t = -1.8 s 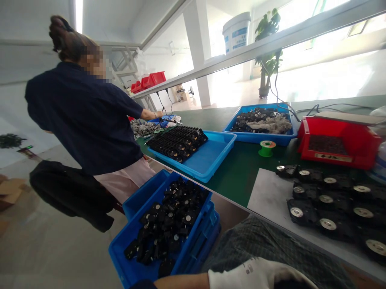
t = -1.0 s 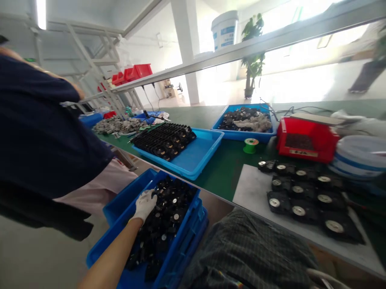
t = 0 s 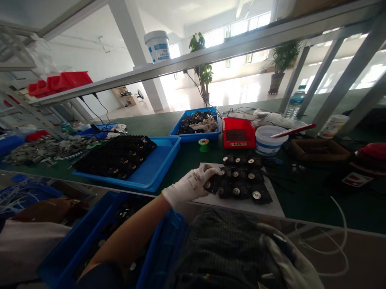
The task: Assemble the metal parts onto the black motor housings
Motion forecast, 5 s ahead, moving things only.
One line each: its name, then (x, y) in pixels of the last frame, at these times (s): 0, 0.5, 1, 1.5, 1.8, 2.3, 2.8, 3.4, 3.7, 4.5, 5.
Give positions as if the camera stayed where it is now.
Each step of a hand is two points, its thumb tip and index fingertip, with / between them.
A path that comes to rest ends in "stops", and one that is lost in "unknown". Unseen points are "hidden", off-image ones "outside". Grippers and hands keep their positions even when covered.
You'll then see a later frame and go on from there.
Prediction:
black motor housing with metal disc: (212, 183) (225, 251) (228, 263) (229, 249) (229, 246) (227, 258) (226, 256) (228, 262) (228, 264) stops
small blue hand tool with metal tip: hidden (252, 248) (254, 265) (250, 252) (253, 252) (249, 256) (258, 262) (257, 263) (256, 264) (254, 266) (254, 266)
left hand: (210, 190)/(219, 173) (230, 272)/(228, 231) (232, 274)/(236, 255) (231, 246)/(233, 239) (233, 256)/(232, 235) (227, 263)/(228, 231) (231, 258)/(231, 237) (233, 270)/(236, 245) (229, 272)/(236, 244) (232, 273)/(239, 247) (232, 273)/(239, 249)

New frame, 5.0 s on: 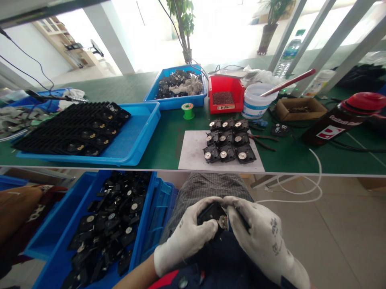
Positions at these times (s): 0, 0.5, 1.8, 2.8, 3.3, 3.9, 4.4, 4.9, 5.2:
black motor housing with metal disc: (214, 217) (214, 216) (211, 215) (214, 215) (211, 215) (113, 189) hidden hidden hidden
black motor housing with metal disc: (211, 154) (211, 154) (211, 154) (211, 154) (211, 154) (211, 154) (210, 154) (222, 213) (219, 216)
small blue hand tool with metal tip: (239, 215) (239, 215) (232, 222) (234, 224) (235, 220) (237, 216) (267, 212) (244, 202) (250, 222)
left hand: (220, 224)/(226, 204) (220, 222)/(223, 202) (215, 222)/(218, 199) (214, 226)/(220, 201) (213, 230)/(219, 201) (127, 179)/(122, 176) (214, 164)/(204, 142) (217, 223)/(227, 187) (226, 232)/(223, 198)
right hand: (233, 206)/(225, 203) (231, 208)/(226, 202) (225, 208)/(228, 220) (226, 209)/(228, 216) unknown

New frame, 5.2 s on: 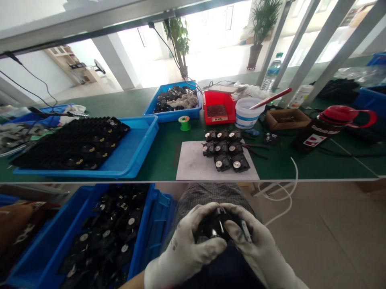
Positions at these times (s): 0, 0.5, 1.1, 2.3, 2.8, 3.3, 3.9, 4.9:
black motor housing with metal disc: (215, 226) (215, 216) (212, 212) (222, 208) (212, 220) (214, 225) stops
small blue hand tool with metal tip: (246, 231) (238, 217) (241, 215) (246, 210) (245, 221) (240, 225) stops
left hand: (223, 242)/(220, 207) (219, 223)/(220, 205) (216, 216)/(211, 199) (221, 213)/(219, 194) (215, 223)/(216, 203) (219, 234)/(220, 208) (216, 235)/(219, 209) (213, 236)/(217, 209)
right hand: (224, 219)/(219, 209) (218, 215)/(221, 211) (223, 209)/(222, 204) (228, 202)/(225, 203) (243, 228)/(230, 210) (232, 218)/(229, 220) (228, 221)/(226, 226) (227, 221)/(225, 227)

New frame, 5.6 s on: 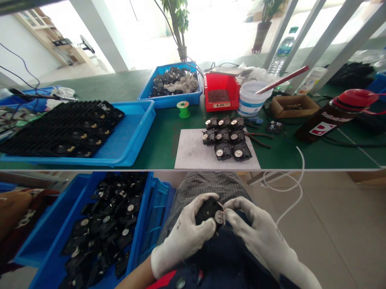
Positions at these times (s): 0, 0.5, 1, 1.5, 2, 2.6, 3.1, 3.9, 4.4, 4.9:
black motor housing with metal disc: (211, 214) (212, 214) (213, 217) (213, 218) (212, 217) (214, 217) (212, 217) (85, 258) hidden hidden
small blue hand tool with metal tip: (238, 215) (241, 219) (242, 217) (241, 217) (240, 216) (241, 216) (240, 216) (252, 205) (259, 200) (275, 203)
left hand: (212, 224)/(217, 199) (216, 224)/(220, 200) (213, 228)/(222, 204) (214, 229)/(223, 203) (214, 229)/(223, 204) (215, 231)/(224, 205) (214, 233)/(221, 205) (97, 248)/(94, 247) (161, 179)/(164, 169) (205, 154)/(202, 127)
right hand: (226, 210)/(224, 215) (236, 198)/(235, 212) (232, 205)/(229, 204) (231, 205)/(228, 205) (231, 205)/(227, 206) (230, 207)/(229, 203) (229, 210)/(225, 202) unknown

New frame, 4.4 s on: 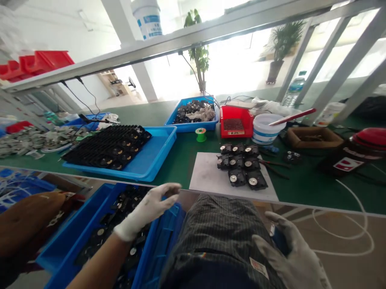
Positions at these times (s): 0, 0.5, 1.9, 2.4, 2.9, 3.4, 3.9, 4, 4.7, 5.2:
black motor housing with metal disc: (223, 162) (218, 166) (237, 233) (238, 241) (237, 222) (228, 239) (229, 244) (229, 244) (228, 243) (229, 248)
small blue hand tool with metal tip: (279, 238) (298, 245) (261, 245) (261, 259) (265, 236) (262, 254) (261, 250) (260, 249) (257, 251) (250, 250)
left hand: (177, 198)/(180, 189) (219, 178)/(217, 152) (238, 239)/(240, 228) (240, 243)/(243, 235) (234, 224)/(234, 211) (234, 249)/(235, 226) (228, 258)/(237, 224) (230, 257)/(238, 224) (227, 259)/(235, 224) (247, 265)/(243, 235)
right hand: (261, 231)/(268, 217) (274, 226)/(272, 223) (246, 237)/(241, 227) (249, 246)/(244, 237) (258, 223)/(247, 226) (262, 236)/(255, 233) (252, 235)/(246, 233) (252, 235)/(245, 233) (242, 243)/(243, 227) (239, 254)/(234, 237)

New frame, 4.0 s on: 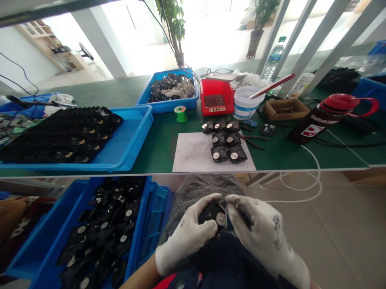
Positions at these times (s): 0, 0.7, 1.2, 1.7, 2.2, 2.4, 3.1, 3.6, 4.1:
black motor housing with metal disc: (213, 215) (212, 214) (213, 219) (210, 213) (210, 217) (211, 217) (210, 218) (209, 218) (206, 212)
small blue hand tool with metal tip: (240, 214) (238, 215) (231, 216) (232, 212) (237, 218) (238, 218) (236, 219) (236, 219) (234, 216)
left hand: (214, 226)/(221, 196) (212, 227)/(219, 196) (229, 229)/(226, 205) (218, 217)/(216, 197) (216, 224)/(219, 201) (216, 225)/(218, 201) (212, 227)/(218, 201) (212, 226)/(217, 201) (210, 216)/(211, 195)
right hand: (233, 204)/(227, 203) (225, 212)/(225, 198) (222, 222)/(218, 208) (231, 201)/(224, 205) (226, 206)/(230, 222) (226, 206)/(229, 221) (224, 207)/(230, 224) (224, 208)/(229, 222) (230, 211)/(224, 215)

